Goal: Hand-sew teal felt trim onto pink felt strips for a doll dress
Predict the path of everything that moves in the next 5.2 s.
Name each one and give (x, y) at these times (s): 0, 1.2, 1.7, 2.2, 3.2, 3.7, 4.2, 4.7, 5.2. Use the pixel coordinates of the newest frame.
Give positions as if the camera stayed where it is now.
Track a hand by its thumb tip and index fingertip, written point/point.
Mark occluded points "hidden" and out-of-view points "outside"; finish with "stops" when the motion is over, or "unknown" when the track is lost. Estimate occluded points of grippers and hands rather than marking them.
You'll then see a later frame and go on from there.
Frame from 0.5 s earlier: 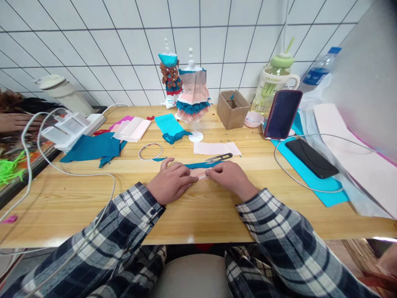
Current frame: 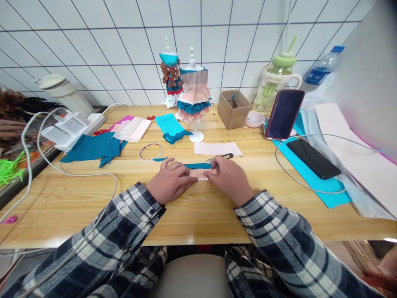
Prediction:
pink strip with teal trim: (198, 171) (192, 165) (191, 192) (195, 180) (202, 176) (202, 179) (215, 171) stops
thin white tape roll: (151, 152) (151, 152) (151, 151) (136, 147) (193, 154) (199, 157) (195, 158) (191, 158) (188, 157)
left hand: (189, 183)/(197, 181) (170, 159)/(173, 157) (152, 160)/(149, 160) (140, 145)/(137, 140) (196, 171)/(203, 167) (196, 174)/(203, 175) (197, 175)/(200, 174) (196, 173)/(200, 169) (193, 169)/(193, 172)
right hand: (208, 173)/(212, 168) (213, 176)/(209, 175) (211, 181)/(203, 180) (208, 177)/(204, 171) (206, 169)/(205, 153) (206, 170)/(208, 151) (207, 168)/(205, 161) (208, 166)/(203, 154) (209, 166)/(205, 168)

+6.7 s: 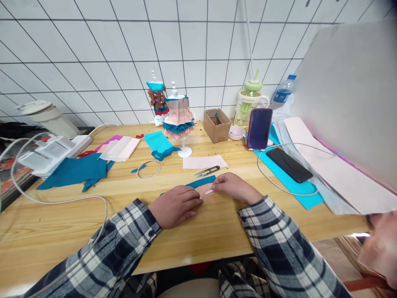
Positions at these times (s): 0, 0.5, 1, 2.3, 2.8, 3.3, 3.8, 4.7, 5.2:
pink strip with teal trim: (200, 187) (200, 187) (200, 187) (200, 187) (200, 187) (187, 192) (186, 189) (191, 177) (188, 178)
black thread snips: (208, 171) (208, 171) (208, 171) (208, 171) (205, 172) (204, 174) (207, 167) (203, 165) (208, 163)
left hand: (196, 213)/(205, 204) (198, 215)/(210, 195) (200, 216)/(212, 197) (201, 216)/(211, 197) (199, 214)/(211, 198) (183, 190)/(184, 179) (175, 187)/(172, 188) (178, 185)/(176, 190) (183, 186)/(183, 190)
right hand: (212, 189)/(215, 192) (213, 190)/(214, 194) (217, 190)/(218, 195) (222, 191)/(223, 186) (205, 178)/(207, 175) (205, 180)/(203, 176) (211, 172)/(209, 168) (202, 172)/(195, 165) (196, 169)/(198, 163)

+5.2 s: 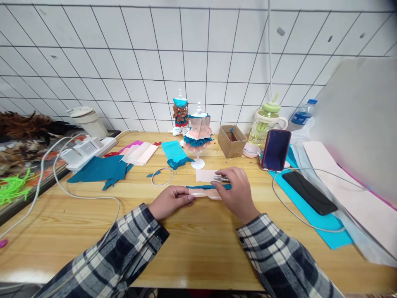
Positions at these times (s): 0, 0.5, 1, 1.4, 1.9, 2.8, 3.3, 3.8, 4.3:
small white tape backing strip: hidden hidden hidden hidden hidden (196, 197) (198, 197) (198, 198) (205, 193)
right hand: (211, 183)/(213, 177) (201, 196)/(200, 196) (201, 198)/(200, 199) (203, 200)/(200, 202) (202, 198)/(201, 200) (201, 198)/(198, 197) (202, 198)/(200, 200) (202, 199)/(200, 199) (208, 193)/(209, 195)

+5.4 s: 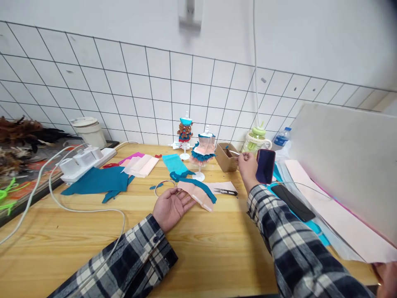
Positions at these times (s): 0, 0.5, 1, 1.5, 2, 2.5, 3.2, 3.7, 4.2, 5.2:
pink strip with teal trim: (198, 191) (195, 189) (212, 204) (220, 209) (221, 212) (221, 212) (221, 212) (221, 212) (214, 209) (211, 210)
pale pink rectangular strip: (221, 187) (221, 187) (221, 187) (221, 187) (226, 179) (223, 195) (217, 221) (226, 237) (212, 231) (210, 232)
left hand: (180, 190)/(178, 191) (178, 191)/(176, 192) (186, 203)/(184, 205) (202, 214)/(204, 211) (194, 199)/(197, 185) (201, 200)/(196, 209) (206, 215)/(197, 217) (197, 206)/(195, 209) (191, 223)/(195, 216) (196, 223)/(194, 216)
right hand: (240, 155)/(238, 155) (225, 161)/(224, 157) (223, 208)/(216, 202) (228, 194)/(228, 194) (234, 176)/(231, 174) (235, 184)/(235, 183) (208, 213)/(211, 215) (211, 224)/(211, 229) (205, 222)/(203, 224) (205, 223)/(203, 225)

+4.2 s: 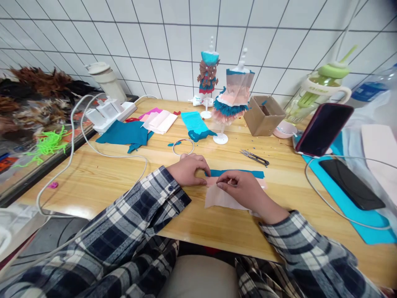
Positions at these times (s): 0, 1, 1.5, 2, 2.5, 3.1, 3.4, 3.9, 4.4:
pink strip with teal trim: (233, 174) (229, 174) (225, 176) (225, 176) (225, 176) (226, 170) (239, 188) (227, 176) (232, 174)
pale pink rectangular strip: (228, 197) (225, 196) (227, 194) (226, 195) (230, 198) (234, 193) (220, 175) (203, 156) (222, 157)
left hand: (206, 182)/(210, 177) (211, 183)/(209, 176) (210, 183)/(210, 176) (210, 182)/(210, 175) (216, 191)/(225, 173) (219, 184)/(219, 157) (222, 181)/(225, 177) (204, 143)/(209, 153) (211, 157)/(209, 167)
right hand: (220, 184)/(218, 185) (220, 184)/(219, 186) (229, 184)/(228, 180) (229, 186)/(230, 184) (230, 186)/(232, 183) (233, 183)/(234, 177) (235, 177)/(232, 163) (224, 176)/(228, 157) (245, 160)/(245, 151)

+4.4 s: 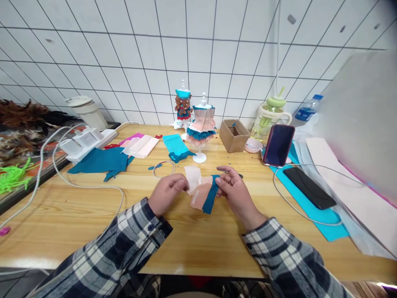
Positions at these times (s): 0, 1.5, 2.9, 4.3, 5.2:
pink strip with teal trim: (207, 193) (201, 205) (199, 203) (199, 200) (200, 199)
pale pink rectangular strip: (193, 179) (196, 176) (200, 175) stops
left hand: (185, 179)/(187, 188) (201, 196)/(204, 198) (198, 193)/(201, 196) stops
right hand: (216, 178)/(218, 169) (206, 194)/(204, 195) (202, 195)/(200, 194) stops

